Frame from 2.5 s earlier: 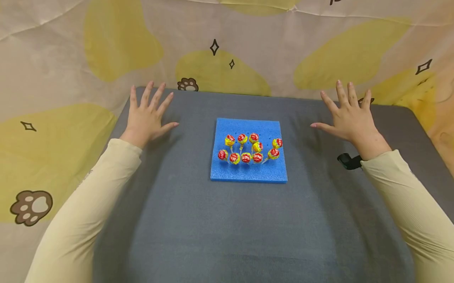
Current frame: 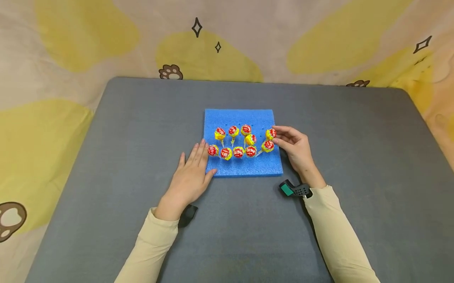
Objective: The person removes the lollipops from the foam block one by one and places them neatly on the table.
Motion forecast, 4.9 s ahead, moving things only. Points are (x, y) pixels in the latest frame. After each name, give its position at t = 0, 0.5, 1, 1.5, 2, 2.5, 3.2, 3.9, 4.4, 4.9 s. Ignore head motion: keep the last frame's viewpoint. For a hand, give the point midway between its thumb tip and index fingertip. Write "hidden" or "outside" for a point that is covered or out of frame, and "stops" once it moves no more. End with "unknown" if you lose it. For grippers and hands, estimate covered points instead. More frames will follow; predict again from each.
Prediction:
yellow and red wrapped lollipop: (271, 134) (273, 133) (290, 126) (294, 129) (284, 131) stops
right hand: (271, 134) (272, 134) (290, 127) (294, 129) (283, 131) (285, 132) (284, 135) (288, 134) (287, 134) (273, 143)

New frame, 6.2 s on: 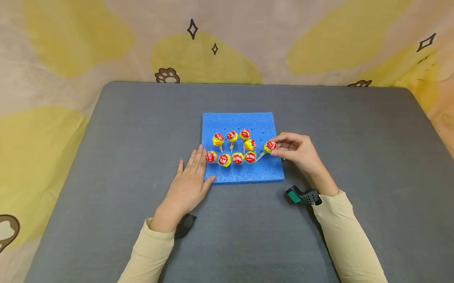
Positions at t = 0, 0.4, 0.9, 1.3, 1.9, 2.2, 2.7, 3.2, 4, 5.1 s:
yellow and red wrapped lollipop: (270, 147) (282, 137) (292, 132) (301, 131) (297, 135) (295, 134) (293, 135) (292, 130) (298, 134) (293, 134)
right hand: (268, 148) (281, 137) (292, 132) (302, 129) (297, 132) (295, 132) stops

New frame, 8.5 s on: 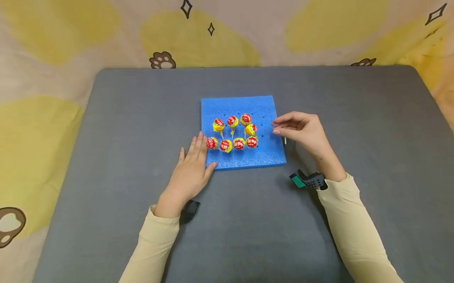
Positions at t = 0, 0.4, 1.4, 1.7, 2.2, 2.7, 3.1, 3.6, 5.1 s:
yellow and red wrapped lollipop: (251, 130) (251, 130) (251, 130) (256, 125) (273, 114) (292, 105) (304, 105) (318, 107) (308, 121)
right hand: (272, 126) (258, 129) (250, 130) (255, 125) (275, 112) (293, 103) (306, 102) (317, 104) (309, 115)

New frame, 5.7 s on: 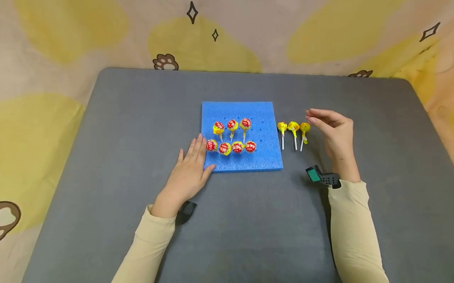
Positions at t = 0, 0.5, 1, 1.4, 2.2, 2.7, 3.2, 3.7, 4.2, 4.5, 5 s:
yellow and red wrapped lollipop: (250, 146) (250, 146) (250, 146) (250, 148) (258, 139) (328, 110) (321, 126) (318, 129) stops
right hand: (307, 116) (271, 132) (254, 143) (249, 146) (256, 138) (327, 109) (323, 124) (318, 126) (321, 124) (321, 122) (310, 110)

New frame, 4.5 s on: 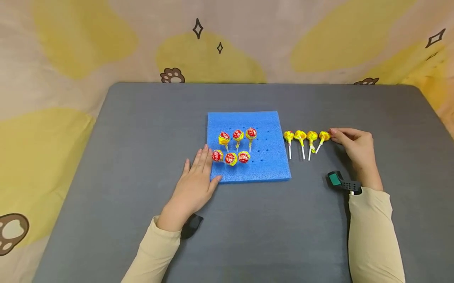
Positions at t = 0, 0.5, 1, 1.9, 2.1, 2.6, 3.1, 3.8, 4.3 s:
yellow and red wrapped lollipop: (251, 134) (251, 134) (251, 134) (253, 133) (255, 132) (261, 129) (274, 128) (319, 118) (341, 126)
right hand: (328, 130) (316, 118) (257, 129) (250, 133) (251, 132) (258, 129) (272, 128) (318, 116) (341, 124)

